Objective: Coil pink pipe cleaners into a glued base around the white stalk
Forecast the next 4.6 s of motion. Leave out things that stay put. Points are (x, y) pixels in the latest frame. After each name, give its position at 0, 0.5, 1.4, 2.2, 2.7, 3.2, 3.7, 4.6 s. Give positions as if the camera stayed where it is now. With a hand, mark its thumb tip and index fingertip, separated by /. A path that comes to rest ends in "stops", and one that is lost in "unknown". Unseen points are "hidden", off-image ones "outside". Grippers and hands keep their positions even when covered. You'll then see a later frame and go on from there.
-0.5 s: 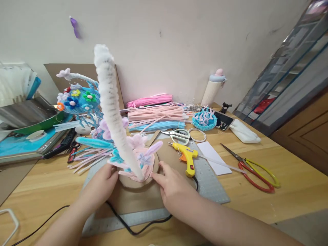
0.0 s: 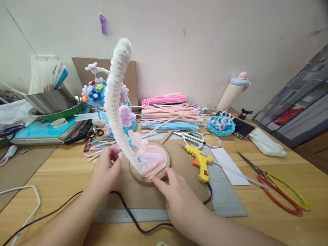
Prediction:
white pipe-cleaner stalk with flowers on a pink coiled base: (129, 152) (132, 153) (118, 160) (124, 161) stops
left hand: (122, 160)/(123, 157) (141, 193)/(152, 179) (131, 196)/(141, 191) stops
right hand: (171, 199)/(151, 178) (171, 192)/(152, 182) (162, 195)/(149, 191) (165, 196)/(149, 190) (162, 200)/(149, 190) (158, 202)/(146, 190) (159, 202)/(148, 192) (164, 193)/(154, 190)

